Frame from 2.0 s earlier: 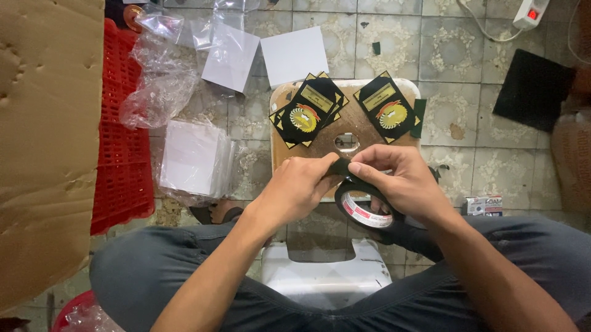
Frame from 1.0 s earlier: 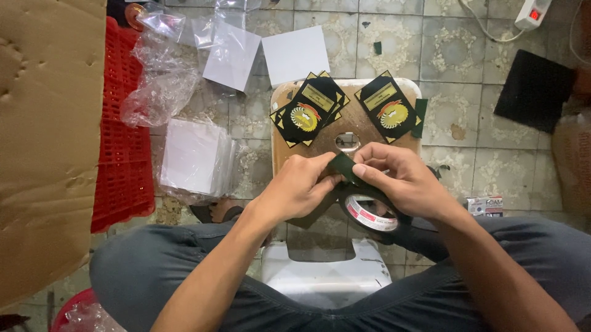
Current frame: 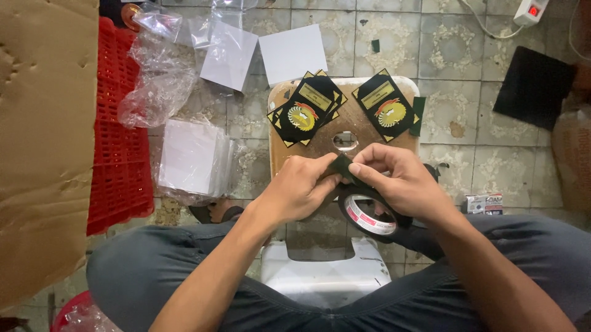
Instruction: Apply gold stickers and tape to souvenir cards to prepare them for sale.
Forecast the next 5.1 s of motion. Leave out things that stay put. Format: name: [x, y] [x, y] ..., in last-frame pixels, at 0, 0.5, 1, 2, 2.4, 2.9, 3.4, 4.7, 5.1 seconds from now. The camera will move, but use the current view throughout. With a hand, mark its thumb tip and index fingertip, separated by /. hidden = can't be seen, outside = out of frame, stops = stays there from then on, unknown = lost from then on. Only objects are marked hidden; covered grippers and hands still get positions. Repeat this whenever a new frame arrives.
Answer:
roll of dark green foam tape: [369, 209] [371, 210] [371, 210] [417, 198] [416, 197] [400, 199] [373, 122] [356, 135] [356, 135]
black and gold souvenir card: [327, 194] [330, 195] [329, 197] [314, 201] [314, 202] [315, 206] [314, 165] [307, 164] [307, 166]
silver cutter blade: hidden hidden hidden [364, 168] [364, 168] [364, 168] [364, 168] [363, 205] [341, 196]
left hand: [339, 175]/[332, 181] [337, 176]/[332, 181] [337, 178]/[332, 182] [309, 157]/[273, 184] [309, 161]/[273, 185] [311, 165]/[278, 187] [318, 178]/[328, 169] [317, 192]/[331, 181] [317, 193]/[331, 182]
right hand: [354, 171]/[352, 172] [355, 170]/[352, 171] [355, 171]/[353, 172] [383, 197]/[395, 193] [385, 196]/[395, 197] [377, 192]/[387, 182] [375, 153]/[372, 137] [386, 193]/[373, 176] [369, 187]/[354, 176]

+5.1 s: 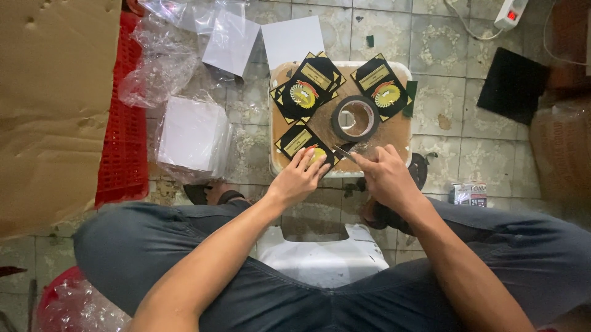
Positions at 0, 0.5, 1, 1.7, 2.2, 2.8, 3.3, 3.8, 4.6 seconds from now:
roll of dark green foam tape: [356, 118] [356, 118] [356, 118] [356, 118] [356, 118] [401, 145] [391, 192] [372, 208] [374, 206]
black and gold souvenir card: [307, 149] [307, 150] [306, 149] [306, 149] [310, 149] [325, 179] [326, 178] [332, 164] [332, 167]
silver cutter blade: [346, 154] [344, 156] [346, 158] [358, 166] [378, 180] stops
left hand: [316, 175]/[329, 165] [315, 176]/[329, 166] [315, 175]/[327, 165] [316, 175]/[328, 166] [335, 162]/[329, 158] [314, 167]/[316, 137] [308, 164]/[309, 143] [324, 149]/[331, 137] [327, 151]/[332, 138]
right hand: [366, 168]/[352, 157] [367, 172]/[352, 162] [370, 175]/[354, 166] [383, 181]/[370, 172] [365, 152]/[359, 128] [409, 139]/[396, 114] [374, 170]/[368, 158] [361, 168]/[356, 164] [360, 164]/[354, 161]

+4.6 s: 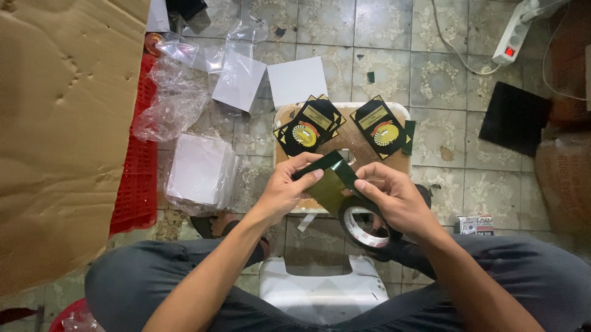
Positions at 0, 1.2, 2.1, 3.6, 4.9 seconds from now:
roll of dark green foam tape: [368, 224] [369, 222] [368, 219] [409, 194] [402, 188]
black and gold souvenir card: [330, 186] [332, 187] [329, 187] [318, 183] [321, 187]
left hand: [325, 170]/[329, 158] [330, 175]/[337, 162] [332, 186]/[344, 172] [302, 162]/[301, 172] [304, 179]/[310, 180]
right hand: [356, 183]/[351, 180] [358, 182]/[356, 182] [352, 184]/[353, 185] [374, 187]/[379, 176] [386, 188]/[389, 184]

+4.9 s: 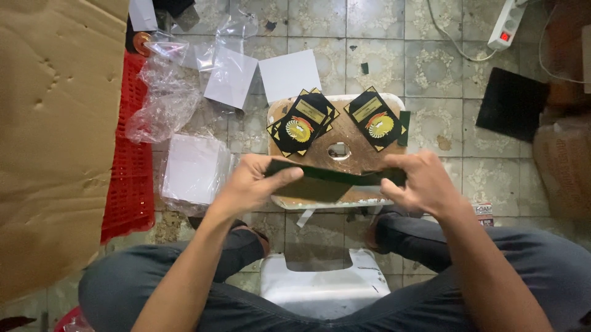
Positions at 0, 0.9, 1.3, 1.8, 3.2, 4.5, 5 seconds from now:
roll of dark green foam tape: [395, 180] [364, 138] [364, 138] [364, 138] [364, 138] [364, 138] [381, 136]
silver cutter blade: [368, 189] [368, 180] [361, 170] [345, 167] [344, 173] [366, 177] [373, 186]
left hand: [295, 175]/[301, 176] [303, 193]/[320, 186] [301, 195]/[317, 188] [300, 199]/[318, 191] [301, 200]/[317, 190] [305, 198]/[319, 188] [307, 187]/[316, 172]
right hand: [379, 180]/[382, 176] [378, 187]/[387, 179] [376, 177]/[365, 166] [362, 178]/[351, 171] [359, 189]/[348, 178] [387, 181]/[376, 175] [381, 158]/[382, 149]

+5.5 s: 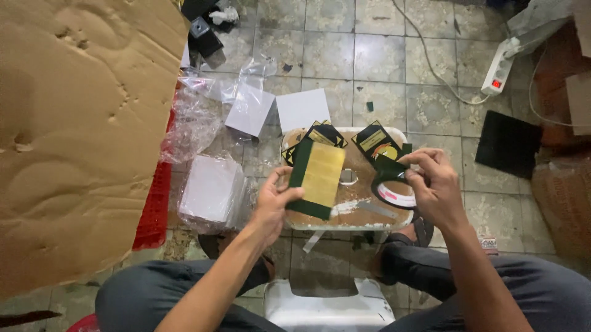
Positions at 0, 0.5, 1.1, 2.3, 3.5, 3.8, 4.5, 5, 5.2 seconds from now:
roll of dark green foam tape: [397, 186] [386, 202] [365, 221] [365, 221] [370, 214] [372, 215] [378, 213] [357, 169] [352, 170]
black and gold souvenir card: [316, 179] [319, 203] [327, 206] [329, 204] [322, 214] [321, 216] [318, 220] [318, 203] [314, 201]
left hand: [301, 190]/[293, 170] [319, 194]/[307, 166] [318, 191]/[326, 195] [322, 194]/[327, 197] [326, 186]/[313, 211] [324, 188]/[315, 210] [330, 194]/[314, 212] [332, 218]/[340, 211] [328, 219]/[335, 213]
right hand: [409, 173]/[401, 161] [383, 194]/[380, 188] [356, 201]/[354, 197] [354, 197]/[354, 195] [351, 205]/[356, 190] [353, 206]/[358, 193] [361, 211]/[358, 191] [366, 193]/[355, 178] [362, 193]/[362, 177]

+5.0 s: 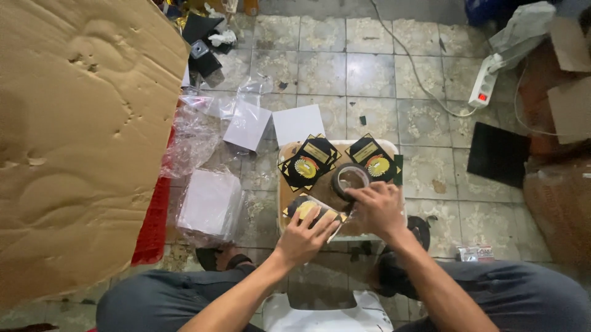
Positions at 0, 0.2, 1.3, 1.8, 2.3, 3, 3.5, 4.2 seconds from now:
roll of dark green foam tape: [351, 182] [346, 183] [345, 183] [345, 183] [345, 183] [345, 183] [345, 183] [365, 202]
silver cutter blade: hidden hidden [336, 209] [332, 213] [334, 214] [340, 218] [357, 225] [357, 225]
left hand: [328, 230]/[335, 222] [325, 231]/[331, 225] [318, 235]/[329, 226] [317, 240]/[330, 229] [318, 237]/[330, 228] [317, 236]/[329, 226] [328, 231]/[328, 225] [298, 203]/[297, 193]
right hand: [360, 205]/[350, 191] [357, 205]/[356, 190] [353, 221]/[344, 214] [351, 226]/[341, 218] [351, 228]/[344, 225] [361, 233]/[347, 223] [365, 211]/[356, 189] [382, 194]/[363, 182]

